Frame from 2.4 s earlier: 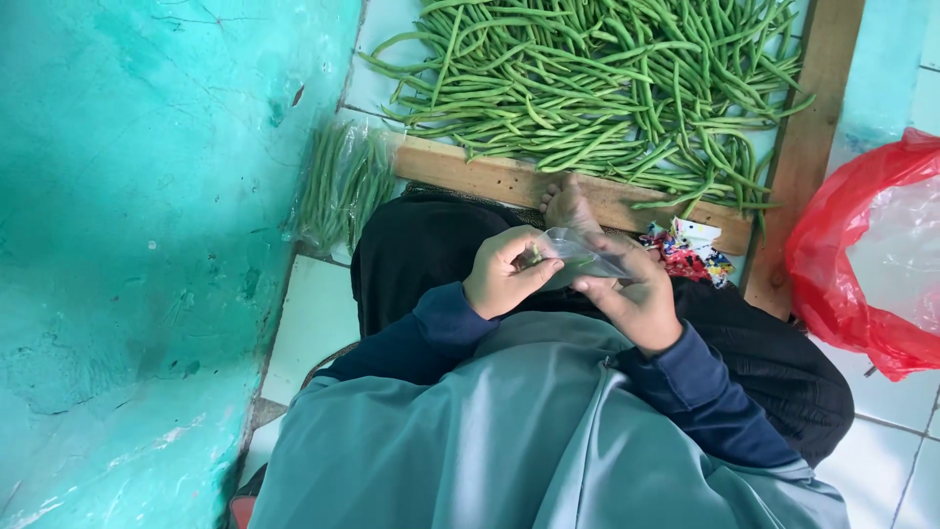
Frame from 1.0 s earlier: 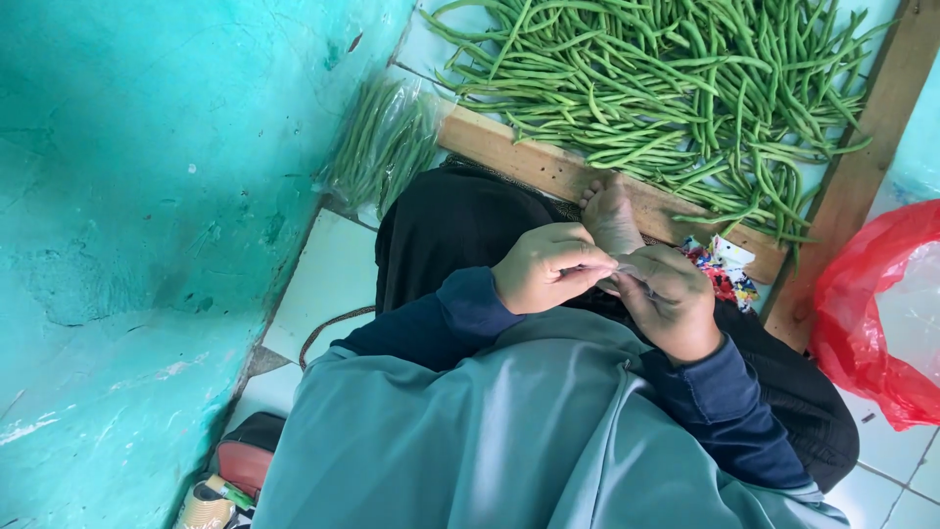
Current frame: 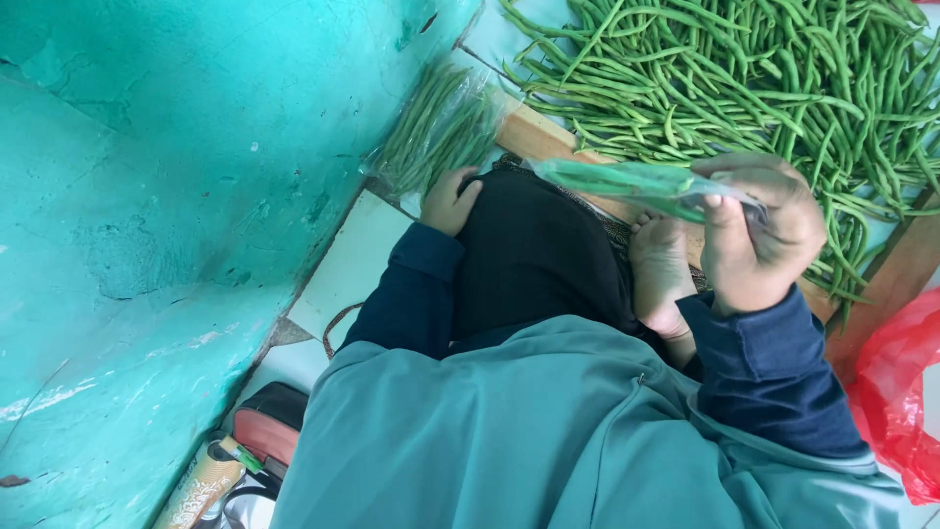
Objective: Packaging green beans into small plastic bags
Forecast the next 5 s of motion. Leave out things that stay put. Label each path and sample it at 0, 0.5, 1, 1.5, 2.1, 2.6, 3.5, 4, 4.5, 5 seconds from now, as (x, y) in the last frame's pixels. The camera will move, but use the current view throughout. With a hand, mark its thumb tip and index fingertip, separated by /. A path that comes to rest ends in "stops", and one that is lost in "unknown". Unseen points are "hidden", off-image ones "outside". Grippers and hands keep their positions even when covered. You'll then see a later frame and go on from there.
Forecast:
small clear bag filled with green beans: (632, 182) (515, 107) (445, 137) (434, 147) (426, 148) (424, 142) (453, 145) stops
left hand: (478, 181)/(477, 167) (454, 227)/(460, 228) (415, 198)/(412, 190) (386, 201)/(377, 195) (388, 207)/(366, 201) (386, 195)/(363, 194) (620, 251)/(639, 230) (831, 383)/(863, 383) (916, 427)/outside (876, 407)/(906, 405)
right hand: (714, 188)/(722, 186) (553, 82)/(553, 82) (465, 104)/(471, 103) (469, 110)/(465, 106) (457, 115)/(452, 81) (460, 114)/(446, 83) (699, 291)/(707, 274) outside outside outside

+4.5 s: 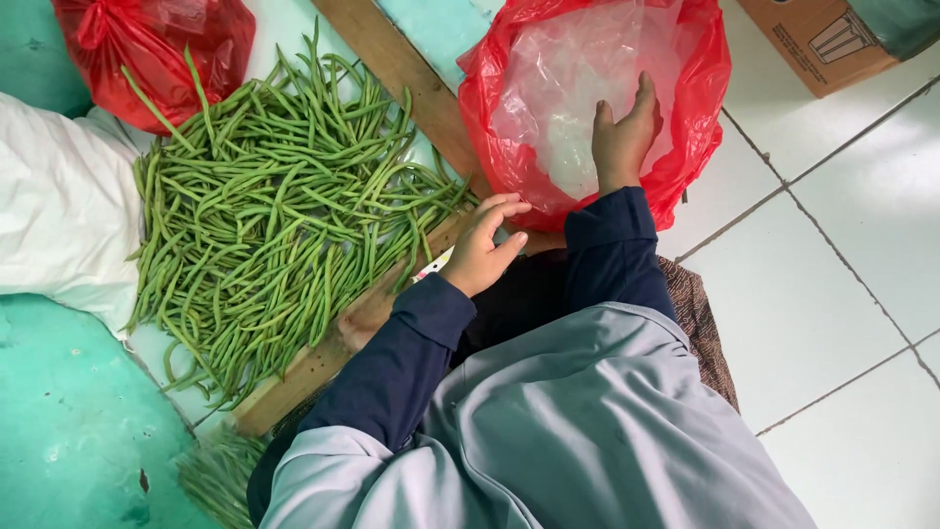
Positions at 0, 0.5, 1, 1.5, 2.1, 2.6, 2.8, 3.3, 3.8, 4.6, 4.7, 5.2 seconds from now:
small empty clear plastic bag: hidden (567, 65) (378, 251) (319, 377) (371, 375) (388, 366) (381, 363) (383, 368) (382, 369) (328, 409) (323, 411) (308, 409)
left hand: (521, 235)/(528, 208) (490, 265)/(493, 241) (374, 298)/(346, 263) (321, 384)/(320, 389) (368, 380)/(358, 384) (380, 375)/(373, 379) (373, 373)/(366, 375) (361, 381)/(354, 383) (348, 382)/(346, 378) (328, 425)/(327, 416) (329, 432)/(334, 427) (319, 418)/(326, 416)
right hand: (605, 104)/(647, 73) (574, 97)/(577, 99) (421, 295)/(426, 284) (335, 385)/(324, 365) (365, 353)/(369, 359) (383, 355)/(350, 318) (382, 340)/(364, 300) (405, 360)/(381, 342) (402, 367)/(394, 351) (359, 387)/(353, 379) (364, 384)/(355, 377) (337, 408)/(333, 397)

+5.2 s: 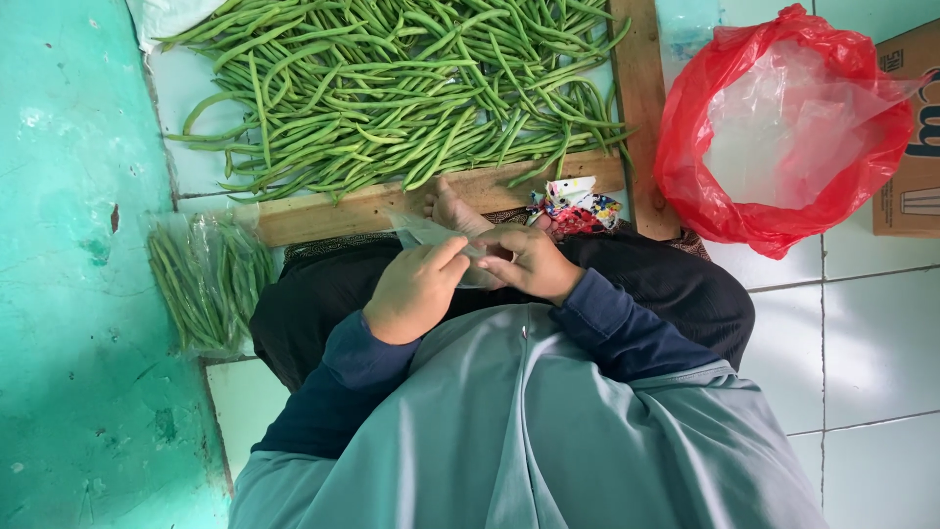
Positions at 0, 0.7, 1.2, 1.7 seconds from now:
small empty clear plastic bag: (444, 245) (393, 219) (433, 248) (435, 273)
single green bean: hidden (527, 143) (572, 189) (469, 291)
left hand: (453, 259)/(460, 261) (351, 232)/(379, 202) (400, 243)/(425, 220) (404, 268)/(432, 238)
right hand: (473, 260)/(473, 248) (507, 164)/(502, 159) (668, 230)/(655, 211) (510, 305)/(497, 292)

